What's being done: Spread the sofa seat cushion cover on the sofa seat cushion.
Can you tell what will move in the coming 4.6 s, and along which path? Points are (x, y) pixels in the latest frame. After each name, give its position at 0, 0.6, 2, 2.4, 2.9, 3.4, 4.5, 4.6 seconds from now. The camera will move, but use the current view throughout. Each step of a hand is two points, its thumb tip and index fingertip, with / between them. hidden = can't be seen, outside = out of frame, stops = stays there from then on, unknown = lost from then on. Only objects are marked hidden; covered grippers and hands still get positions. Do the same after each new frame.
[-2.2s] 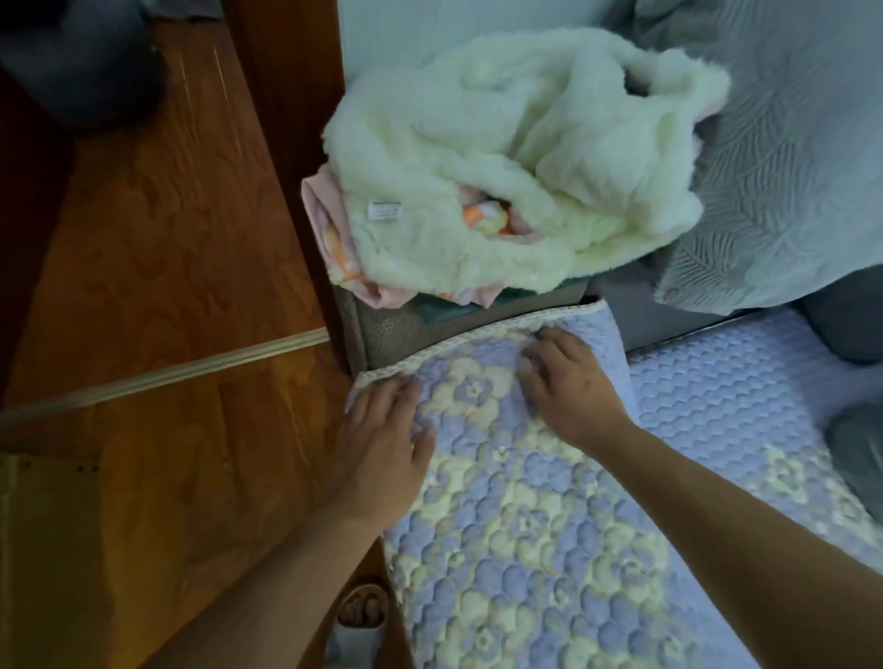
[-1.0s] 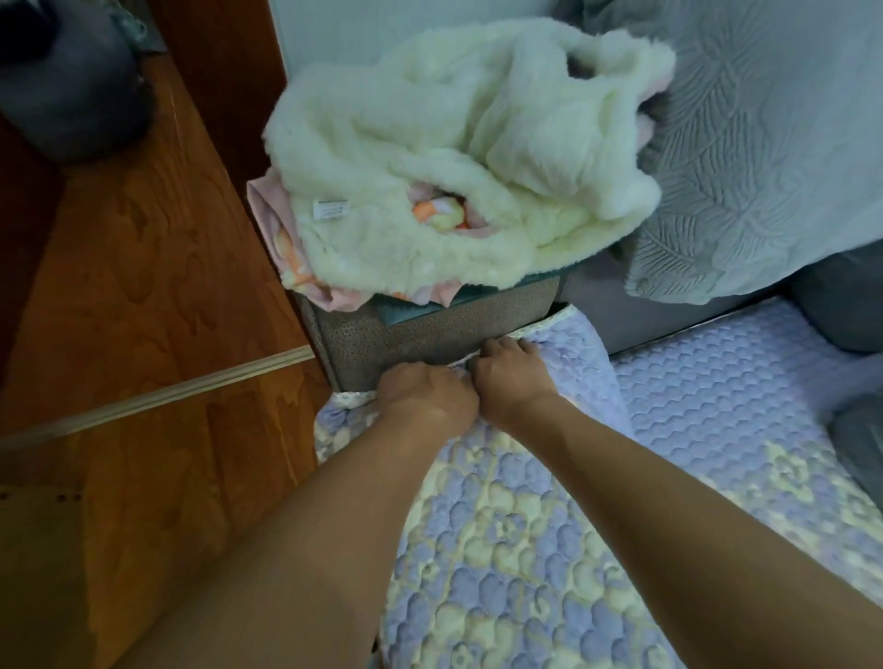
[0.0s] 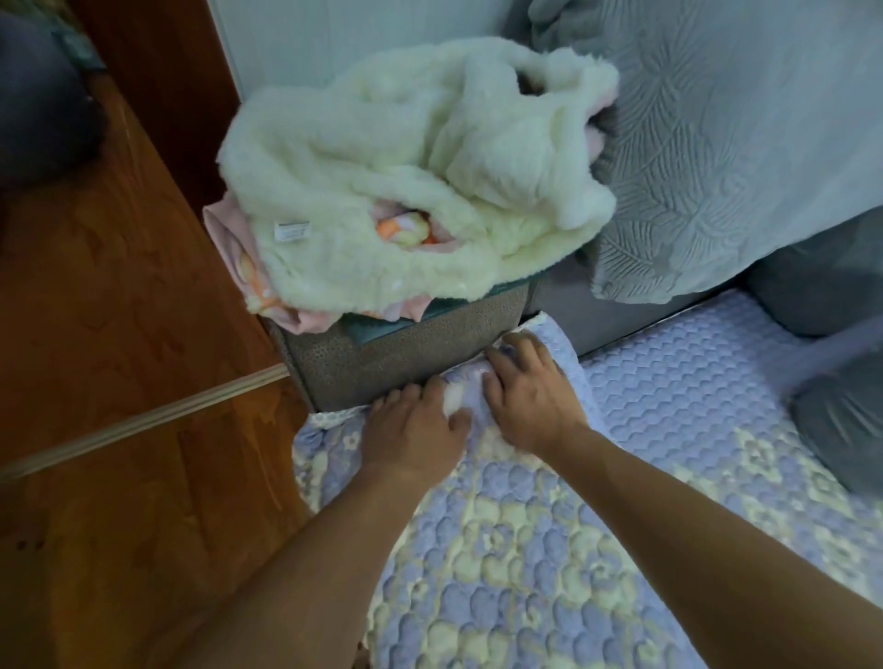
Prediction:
lavender quilted floral armrest cover: (504, 538) (508, 526) (475, 538) (503, 554) (592, 657) outside outside outside
left hand: (465, 411)/(434, 387) (451, 416)/(435, 397) (317, 435)/(327, 443) (439, 418)/(411, 386) (461, 419)/(418, 387) outside/(692, 644) outside outside
right hand: (490, 370)/(494, 359) (486, 363)/(497, 374) (444, 368)/(458, 374) (456, 378)/(462, 387) (705, 641)/(688, 632) outside outside outside

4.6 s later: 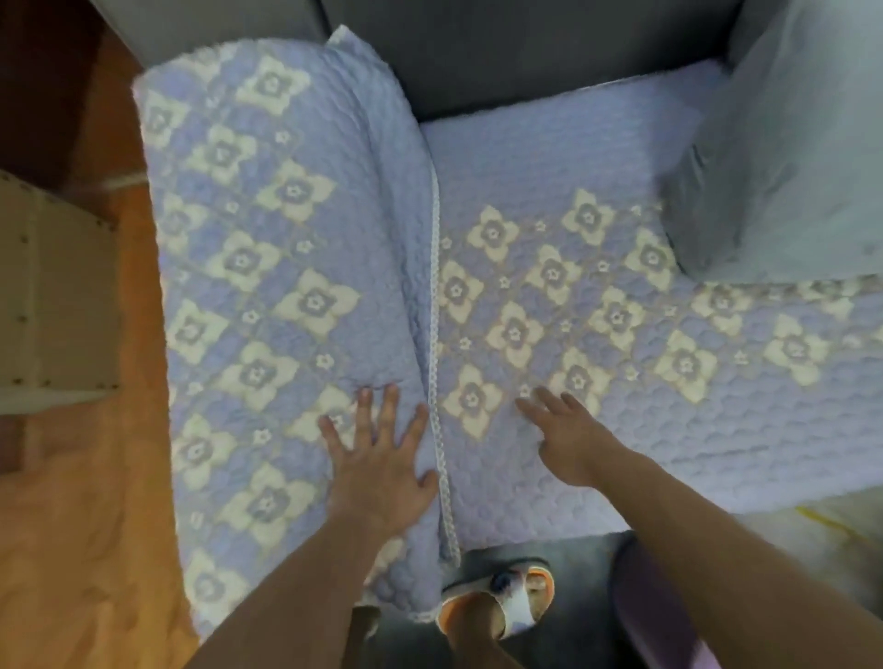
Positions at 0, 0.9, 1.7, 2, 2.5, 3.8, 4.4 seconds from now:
lavender quilted floral armrest cover: (290, 338) (299, 333) (308, 330) (301, 332) (295, 346) (277, 261) (270, 250)
left hand: (437, 461)/(418, 396) (432, 458)/(417, 402) (437, 465)/(425, 437) (435, 464)/(414, 450) (472, 401)/(463, 394) (458, 218)/(399, 203) (453, 233)/(416, 237)
right hand: (543, 441)/(520, 397) (484, 426)/(484, 408) (424, 535)/(405, 551) (478, 516)/(474, 482) (490, 394)/(486, 367) (380, 122)/(408, 107) (357, 89)/(328, 61)

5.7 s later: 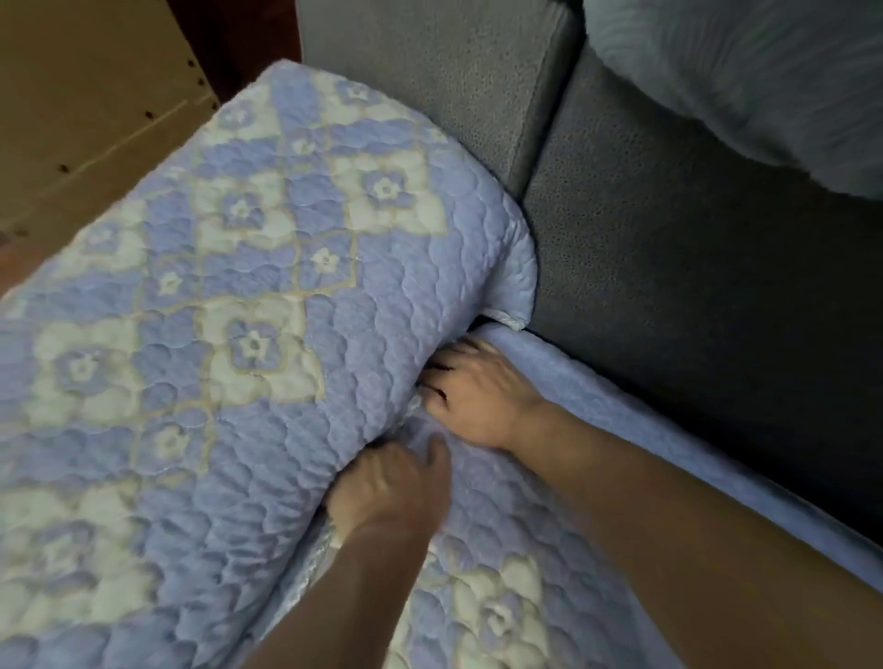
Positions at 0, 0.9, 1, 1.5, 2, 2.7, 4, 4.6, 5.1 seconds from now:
lavender quilted floral armrest cover: (221, 359) (226, 350) (231, 350) (236, 350) (155, 428) (79, 524) outside outside outside
left hand: (441, 430)/(393, 462) (463, 415)/(410, 426) (458, 416)/(396, 415) (459, 421)/(388, 411) (400, 546)/(365, 480) outside outside outside outside
right hand: (425, 386)/(429, 385) (491, 309)/(489, 296) (471, 314)/(474, 294) (459, 334)/(464, 327) (393, 476)/(369, 464) (272, 519)/(285, 448) outside outside outside

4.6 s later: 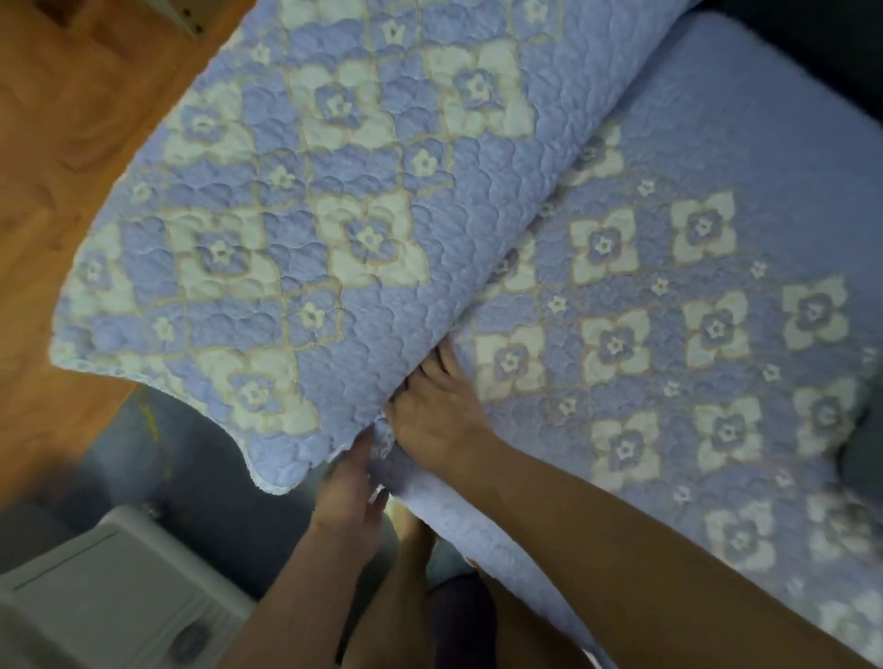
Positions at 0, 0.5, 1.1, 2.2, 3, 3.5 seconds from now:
lavender quilted floral armrest cover: (366, 159) (343, 196) (339, 208) (365, 200) (375, 190) (379, 200)
left hand: (374, 427)/(371, 436) (240, 472)/(253, 477) (349, 421)/(349, 419) (264, 547)/(274, 539) (433, 405)/(402, 383) (422, 398)/(399, 360)
right hand: (382, 405)/(378, 351) (358, 458)/(361, 399) (360, 456)/(355, 403) (428, 412)/(416, 361) (401, 376)/(381, 336) (403, 371)/(382, 325)

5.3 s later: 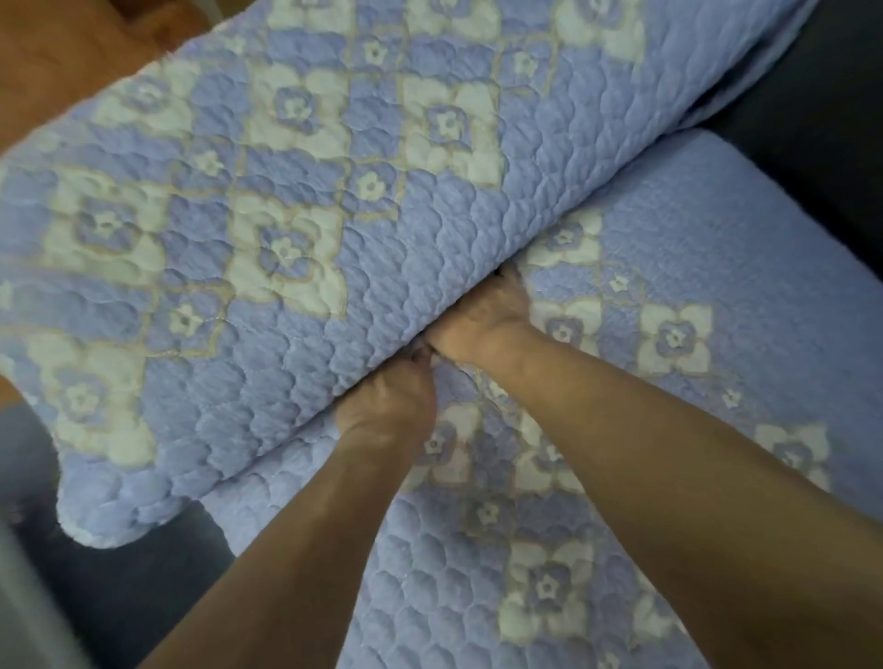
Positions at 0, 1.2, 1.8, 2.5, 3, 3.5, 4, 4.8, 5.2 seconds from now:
lavender quilted floral armrest cover: (331, 207) (295, 202) outside outside outside (182, 115) (135, 214) (220, 280) (315, 308)
left hand: (409, 344)/(410, 332) (256, 455)/(267, 449) outside outside (9, 107)/(29, 109) outside/(7, 244) outside (105, 353)/(132, 356) (144, 323)/(193, 334)
right hand: (411, 296)/(418, 247) (457, 375)/(487, 335) (55, 348)/(64, 344) outside/(56, 155) outside/(50, 146) outside (20, 314)/outside (118, 336)/(141, 331) (183, 319)/(198, 331)

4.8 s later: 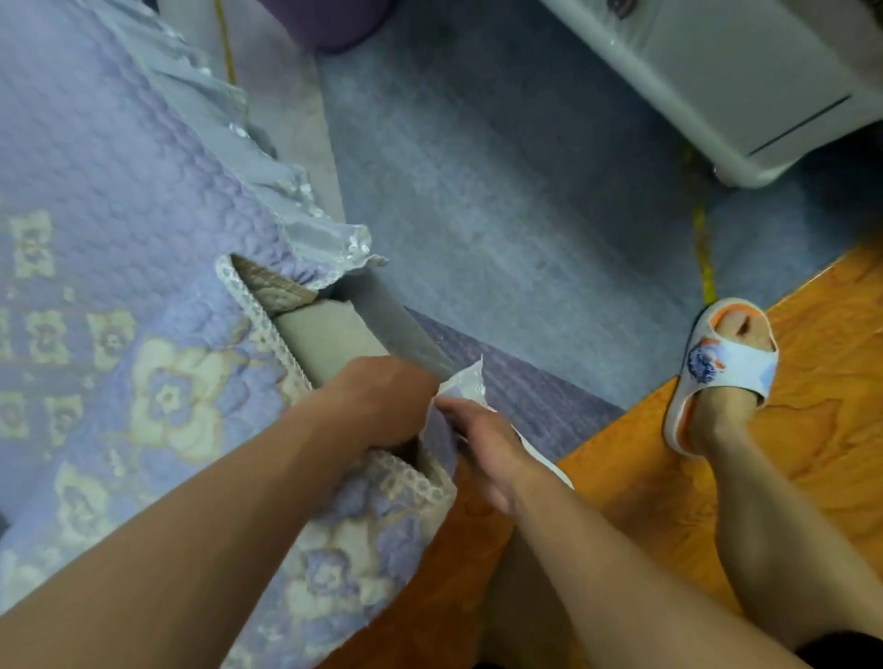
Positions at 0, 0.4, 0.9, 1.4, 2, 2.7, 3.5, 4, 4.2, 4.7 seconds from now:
lavender quilted floral armrest cover: (193, 483) (185, 449) (187, 444) (178, 441) (170, 451) (168, 436) (182, 494) (80, 625) outside outside
left hand: (425, 397)/(430, 389) (468, 416)/(442, 400) (446, 397)/(431, 382) (455, 397)/(427, 386) (449, 403)/(426, 404) (420, 364)/(416, 354) (437, 297)/(431, 305) (281, 394)/(222, 330) (141, 384)/(100, 352) (234, 512)/(217, 480)
right hand: (450, 408)/(433, 412) (438, 418)/(436, 403) (446, 415)/(436, 424) (447, 412)/(437, 418) (436, 403)/(420, 412) (445, 404)/(427, 409) (473, 417)/(451, 434) (441, 422)/(415, 453) (520, 391)/(503, 421) (63, 50)/(73, 122)

